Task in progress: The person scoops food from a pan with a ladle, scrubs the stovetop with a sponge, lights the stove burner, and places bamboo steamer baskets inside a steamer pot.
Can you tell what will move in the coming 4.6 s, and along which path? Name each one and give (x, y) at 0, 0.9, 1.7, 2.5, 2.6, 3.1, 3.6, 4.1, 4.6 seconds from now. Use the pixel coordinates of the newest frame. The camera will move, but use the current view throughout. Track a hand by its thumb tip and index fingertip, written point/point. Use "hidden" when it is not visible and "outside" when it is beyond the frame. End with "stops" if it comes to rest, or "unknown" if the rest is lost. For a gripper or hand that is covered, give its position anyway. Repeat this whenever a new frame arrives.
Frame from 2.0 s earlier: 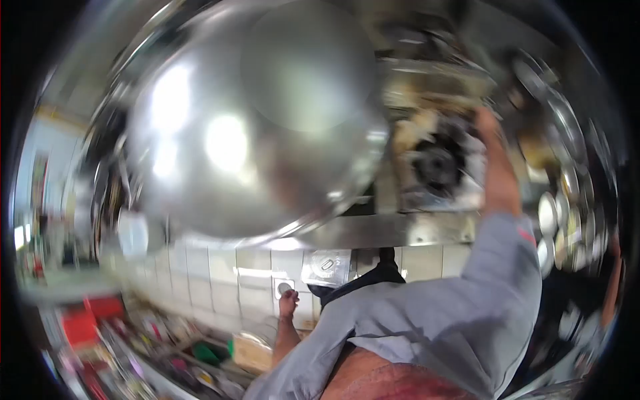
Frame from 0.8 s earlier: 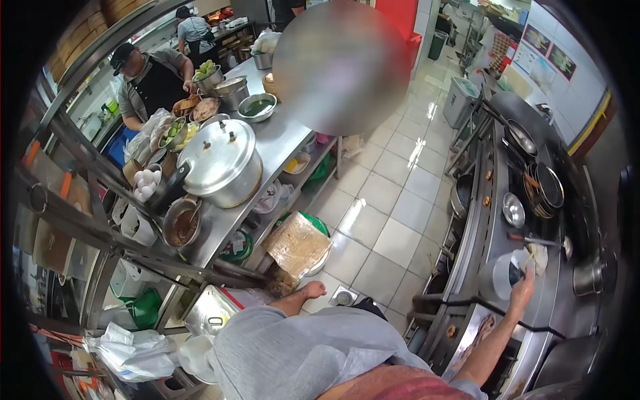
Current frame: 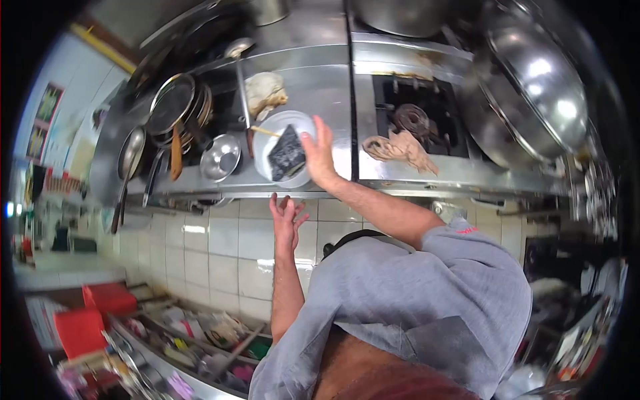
beige rag: (402, 150) (491, 172) (538, 181) (483, 170) (443, 145) (328, 126) stops
left hand: (290, 202)/(276, 197) (374, 168)/(371, 164) (515, 114)/(510, 112) (484, 137)/(476, 113) (450, 136)/(444, 120) (384, 140)/(367, 113) (361, 362)/(381, 362) (330, 292)/(337, 287) (285, 298)/(287, 292)
right hand: (304, 135)/(317, 117) (476, 174)/(479, 170) (552, 187)/(549, 178) (499, 164)/(494, 157) (468, 150)/(461, 139) (461, 265)/(466, 251) outside unknown

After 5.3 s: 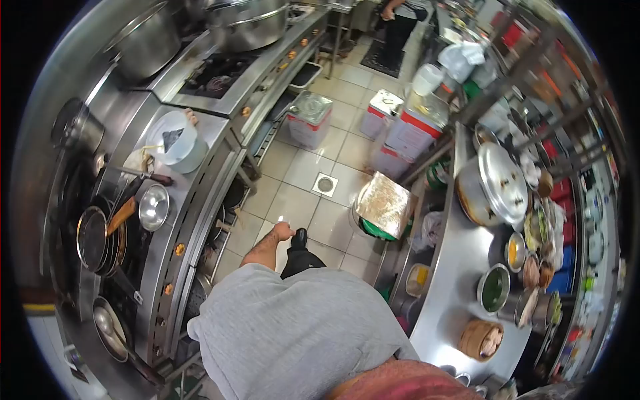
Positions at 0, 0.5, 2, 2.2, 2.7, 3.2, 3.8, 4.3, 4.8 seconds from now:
beige rag: (191, 116) (191, 116) (191, 116) (171, 125) stops
long black gas lighter: hidden (461, 127) (222, 67) (221, 66) (220, 67) (217, 67) (225, 65) (312, 57) (565, 112)
left hand: (295, 232)/(288, 229) (262, 142)/(256, 145) (195, 96)/(198, 97) (178, 111)/(177, 121) (232, 90)/(232, 92) (252, 116)/(254, 115) (247, 113)/(249, 113) (250, 117)/(250, 116) (285, 128)/(283, 136)
right hand: (550, 375)/(556, 380) (470, 120)/(470, 116) (230, 66)/(235, 64) (229, 66)/(234, 63) (228, 67)/(233, 64) (225, 66)/(230, 63) (229, 64)/(234, 63) (313, 67)/(318, 59) (556, 115)/(567, 111)

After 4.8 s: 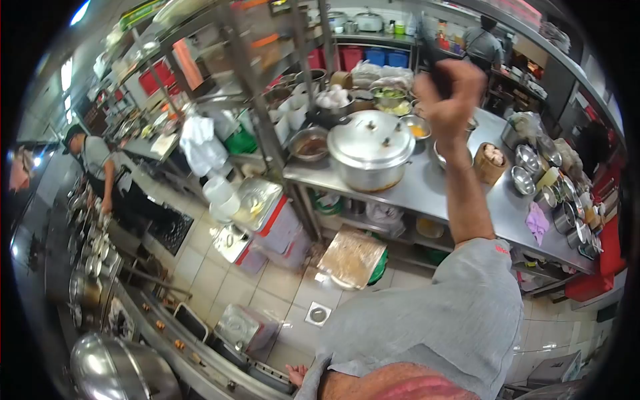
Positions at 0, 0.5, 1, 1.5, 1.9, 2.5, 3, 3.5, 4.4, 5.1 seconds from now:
large steel steamer pot: (152, 372) (152, 372) (152, 372) (152, 372) (152, 386) (160, 387) (174, 384) outside outside outside
domed steel steamer lid: (103, 368) (103, 368) (103, 368) (103, 368) (108, 383) (111, 385) (124, 394) outside outside outside
left hand: (282, 365)/(291, 368) (320, 294)/(312, 294) (235, 324)/(227, 327) (152, 392)/(144, 395) outside outside outside outside outside outside
right hand: (426, 80)/(444, 68) (536, 45)/(541, 45) (474, 45)/(477, 44) (178, 358)/(173, 357) (153, 397)/(147, 399) outside outside outside outside outside

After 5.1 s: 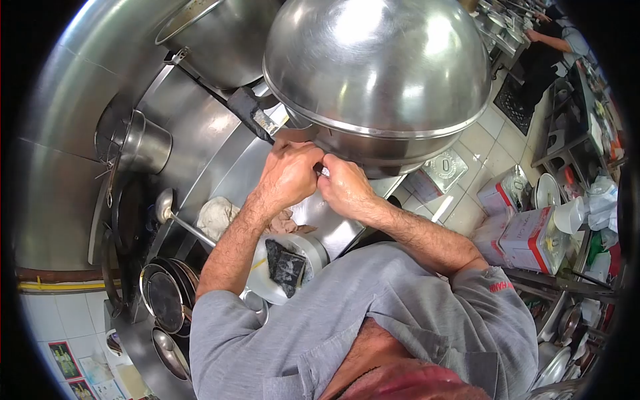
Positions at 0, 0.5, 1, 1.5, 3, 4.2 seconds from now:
large steel steamer pot: (370, 152) (364, 161) (374, 158) (357, 155) (419, 148) (419, 148)
domed steel steamer lid: (377, 62) (371, 74) (372, 75) (355, 71) (480, 129) (480, 129)
left hand: (310, 167)/(316, 164) (286, 175)/(293, 166) (290, 209)/(281, 191) (334, 318)/(331, 307) (429, 264)/(425, 262) outside
right hand: (323, 178)/(325, 169) (296, 183)/(300, 173) (310, 200)/(303, 176) (298, 178)/(299, 189) outside outside

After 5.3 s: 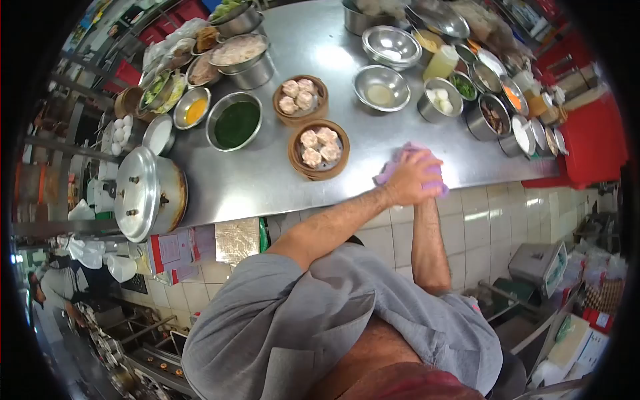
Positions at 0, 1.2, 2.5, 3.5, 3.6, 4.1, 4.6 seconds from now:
bamboo steamer basket of dumplings: (319, 149) (320, 149) (304, 187) (150, 374) (146, 388) outside hidden
bamboo steamer basket of dumplings: (300, 99) (300, 99) (305, 128) (130, 382) outside outside hidden
purple cloth: (412, 172) (431, 155) stops
left hand: (440, 196)/(442, 185) (274, 224)/(271, 211) (151, 386)/(144, 385) outside outside unknown
right hand: (422, 159)/(415, 153) (339, 140)/(338, 134) (310, 177)/(299, 153) (136, 388)/(134, 388) outside outside outside

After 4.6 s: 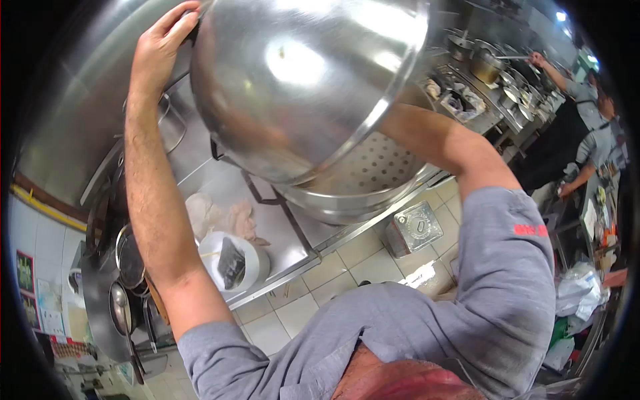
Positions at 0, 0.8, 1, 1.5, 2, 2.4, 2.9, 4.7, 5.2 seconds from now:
domed steel steamer lid: (305, 85) (358, 112) (338, 113) stops
black scouring sponge: (231, 263) (231, 263) (231, 263) (227, 269) (249, 259) (272, 249) (473, 181) hidden hidden
left hand: (194, 13)/(200, 7) (359, 39)/(345, 34) (380, 113)/(361, 78) (272, 331)/(271, 327) (286, 324)/(283, 320) (314, 320)/(312, 319) (360, 303)/(360, 304) (444, 228)/(443, 230) (468, 191)/(465, 194)
right hand: (327, 118)/(323, 112) (482, 230)/(482, 218) (396, 267)/(395, 256) (228, 273)/(218, 273) (237, 274)/(231, 269) (286, 266)/(281, 251) (478, 187)/(479, 177) (492, 108)/(486, 102) (425, 81)/(423, 82)

